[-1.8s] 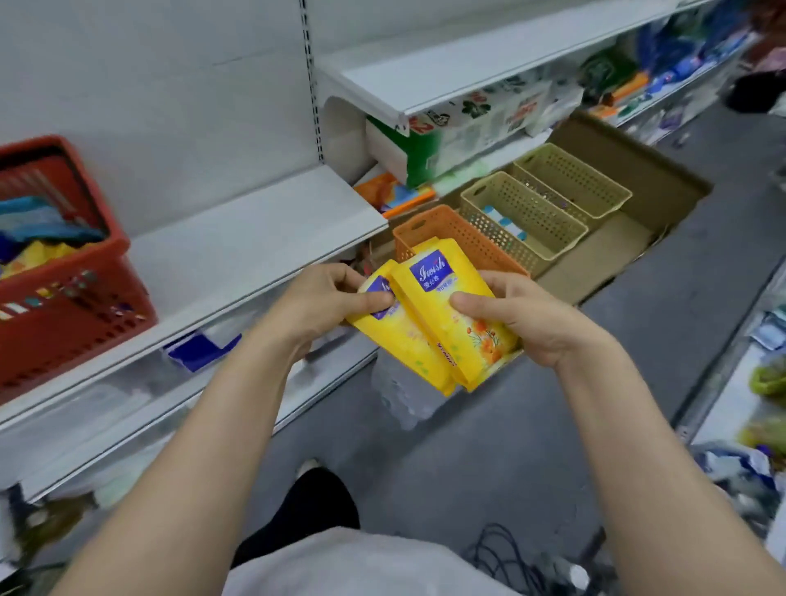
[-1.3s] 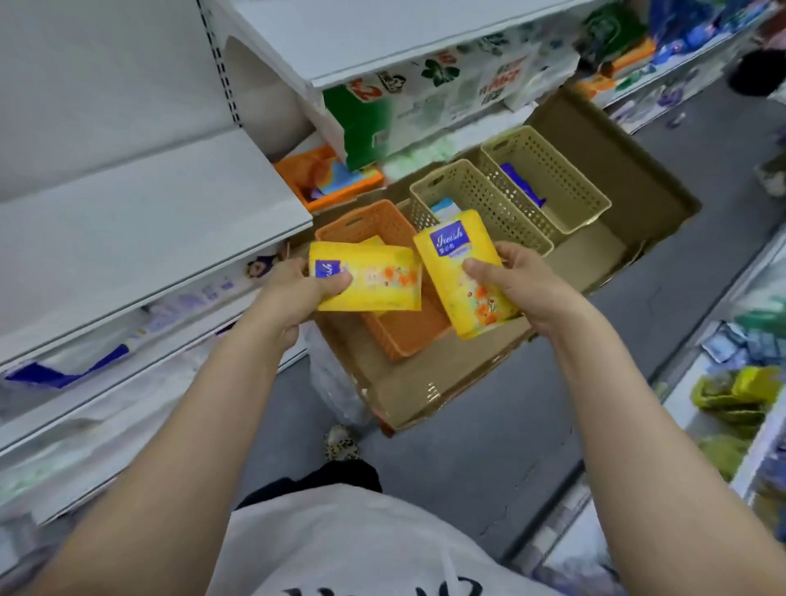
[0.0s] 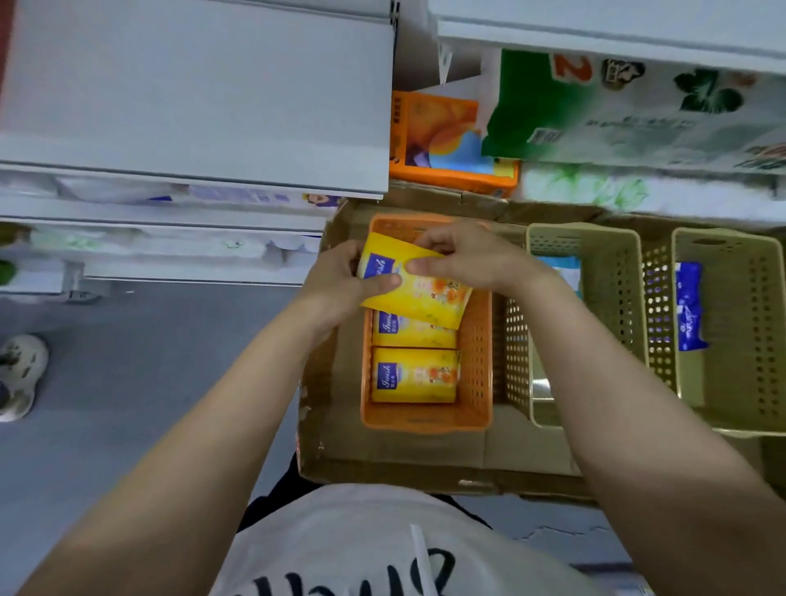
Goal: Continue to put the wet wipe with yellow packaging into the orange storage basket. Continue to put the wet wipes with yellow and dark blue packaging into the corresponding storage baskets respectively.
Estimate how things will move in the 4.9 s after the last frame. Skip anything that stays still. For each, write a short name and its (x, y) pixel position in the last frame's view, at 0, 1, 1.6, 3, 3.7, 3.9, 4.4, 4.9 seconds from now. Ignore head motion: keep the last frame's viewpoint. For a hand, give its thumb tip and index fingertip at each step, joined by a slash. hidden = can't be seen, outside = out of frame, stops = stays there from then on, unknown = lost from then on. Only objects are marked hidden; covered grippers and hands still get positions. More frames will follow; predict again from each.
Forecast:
yellow wet wipe pack: (414, 281) (405, 270) (402, 270) hidden hidden hidden hidden hidden
left hand: (397, 276)/(382, 256) (380, 293)/(368, 262) (380, 291)/(371, 260) outside outside outside outside outside
right hand: (406, 264)/(407, 251) (404, 274)/(412, 244) (402, 279)/(418, 241) outside outside outside outside outside

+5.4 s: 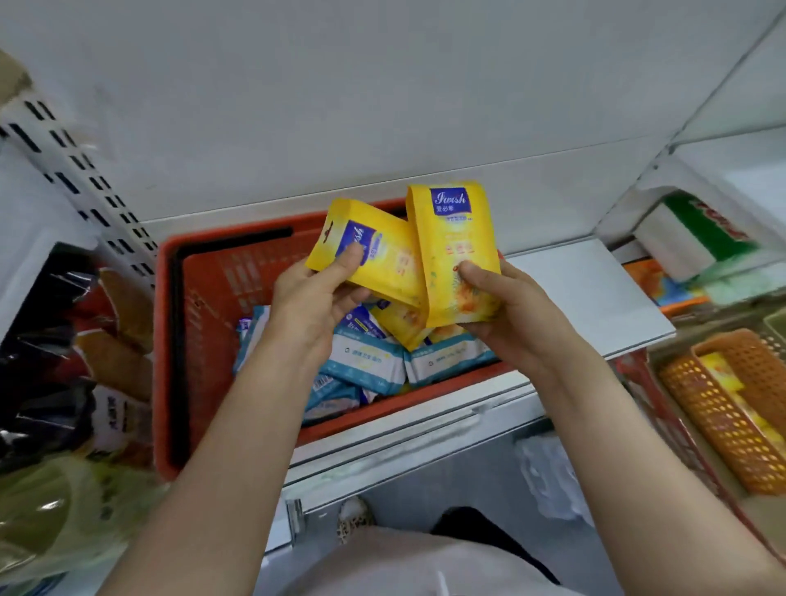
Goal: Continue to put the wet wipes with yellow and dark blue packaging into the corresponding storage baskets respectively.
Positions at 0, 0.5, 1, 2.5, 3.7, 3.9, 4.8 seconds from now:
yellow wet wipe pack: (454, 253) (752, 357) outside (733, 413) (760, 411) stops
yellow wet wipe pack: (372, 252) (672, 373) outside outside outside stops
left hand: (359, 250)/(356, 250) (620, 327)/(589, 281) outside (741, 409)/(726, 409) (745, 407)/(722, 399) stops
right hand: (460, 269)/(446, 259) (751, 386)/(710, 352) outside (744, 400)/(727, 386) (780, 451)/(749, 433) (771, 445)/(757, 428) (742, 422)/(719, 392)

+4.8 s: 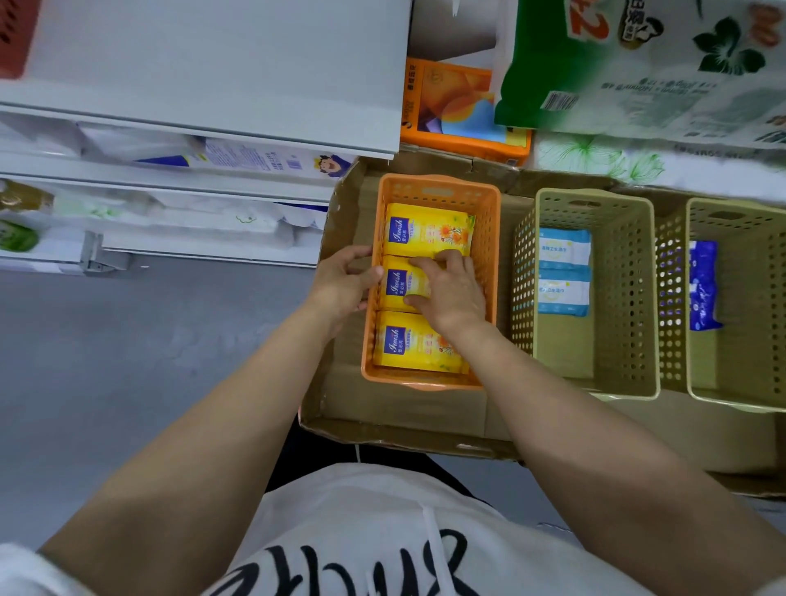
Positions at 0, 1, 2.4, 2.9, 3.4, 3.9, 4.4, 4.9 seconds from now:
left hand: (383, 264)/(378, 251) outside outside outside outside outside outside outside
right hand: (407, 293)/(415, 255) (152, 201)/(177, 148) outside outside outside outside outside outside

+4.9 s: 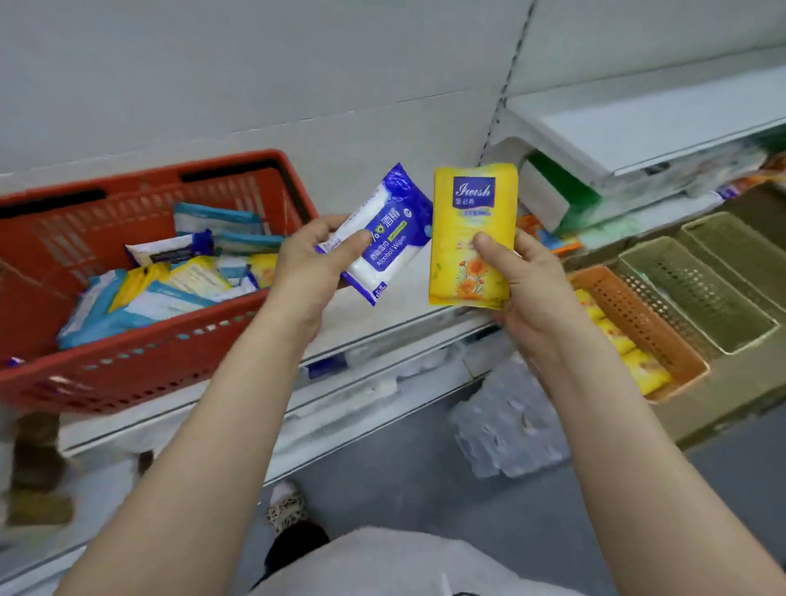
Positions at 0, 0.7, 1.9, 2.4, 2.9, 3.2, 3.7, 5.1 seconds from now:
yellow wet wipe pack: (473, 236) (697, 294) (573, 310) (566, 303) stops
dark blue alcohol wipe pack: (379, 234) (609, 271) (585, 307) (586, 313) (623, 299) (677, 283) (763, 242) (748, 303)
left hand: (367, 238)/(362, 225) (600, 273)/(580, 267) (563, 305)/(555, 310) (566, 308)/(550, 314) (595, 294)/(589, 295) (647, 272)/(636, 276) (726, 259)/(722, 260) (726, 266)/(710, 262)
right hand: (472, 243)/(471, 232) (711, 296)/(708, 294) (575, 303)/(561, 293) (574, 311)/(563, 288) (596, 268)/(586, 271) (668, 281)/(655, 278) (756, 238)/(745, 235) (736, 297)/(707, 276)

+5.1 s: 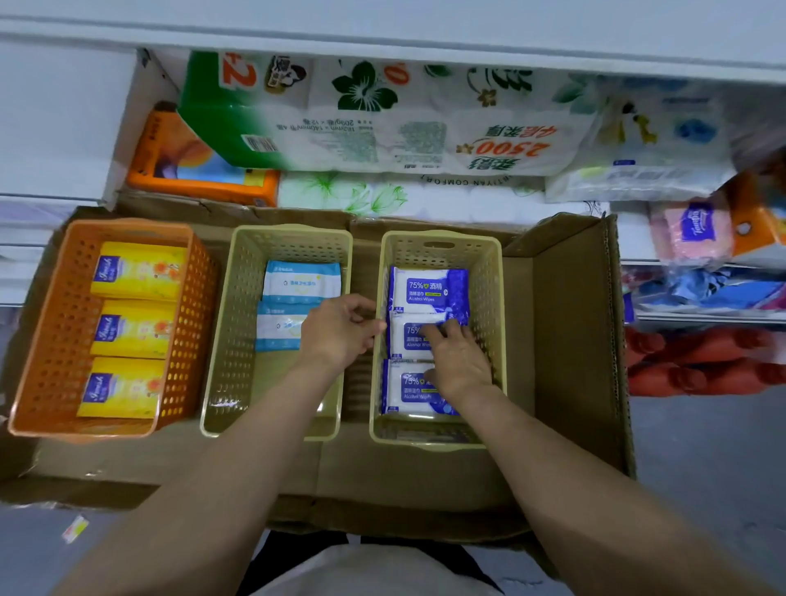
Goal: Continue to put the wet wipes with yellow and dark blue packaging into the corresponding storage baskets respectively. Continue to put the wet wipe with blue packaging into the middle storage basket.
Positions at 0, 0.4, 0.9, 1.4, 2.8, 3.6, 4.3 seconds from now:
left hand: (385, 321)/(376, 304) (385, 323)/(376, 305) (377, 313)/(366, 297) outside outside outside outside
right hand: (429, 372)/(424, 324) (429, 370)/(424, 322) (421, 347)/(426, 315) outside outside outside outside

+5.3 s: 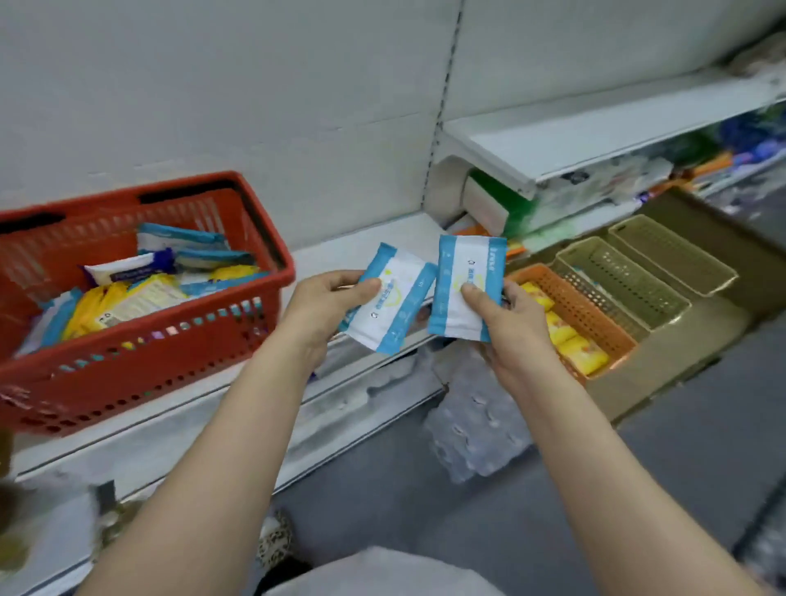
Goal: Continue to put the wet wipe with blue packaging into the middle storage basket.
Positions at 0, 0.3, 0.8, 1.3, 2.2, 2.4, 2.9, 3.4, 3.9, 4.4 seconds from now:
light blue wet wipe pack: (467, 288) (666, 368) (730, 311) (667, 276) (633, 312) (632, 313) (634, 311) (633, 307) (632, 310) (641, 302)
light blue wet wipe pack: (388, 297) (577, 362) (629, 319) (613, 288) (598, 294) (593, 291) (597, 278) (594, 280) (592, 281) (604, 277)
left hand: (378, 288)/(376, 281) (571, 349)/(564, 343) (626, 306)/(614, 301) (611, 283)/(599, 278) (592, 286)/(581, 285) (588, 281)/(575, 283) (590, 267)/(582, 265) (587, 270)/(577, 269) (586, 272)/(575, 272) (594, 268)/(580, 266)
right hand: (462, 289)/(467, 280) (638, 368)/(639, 358) (716, 315)/(724, 315) (653, 281)/(651, 277) (610, 314)/(585, 291) (613, 316)/(587, 295) (614, 318)/(584, 295) (612, 307)/(598, 297) (612, 311)/(601, 312) (608, 270)/(597, 269)

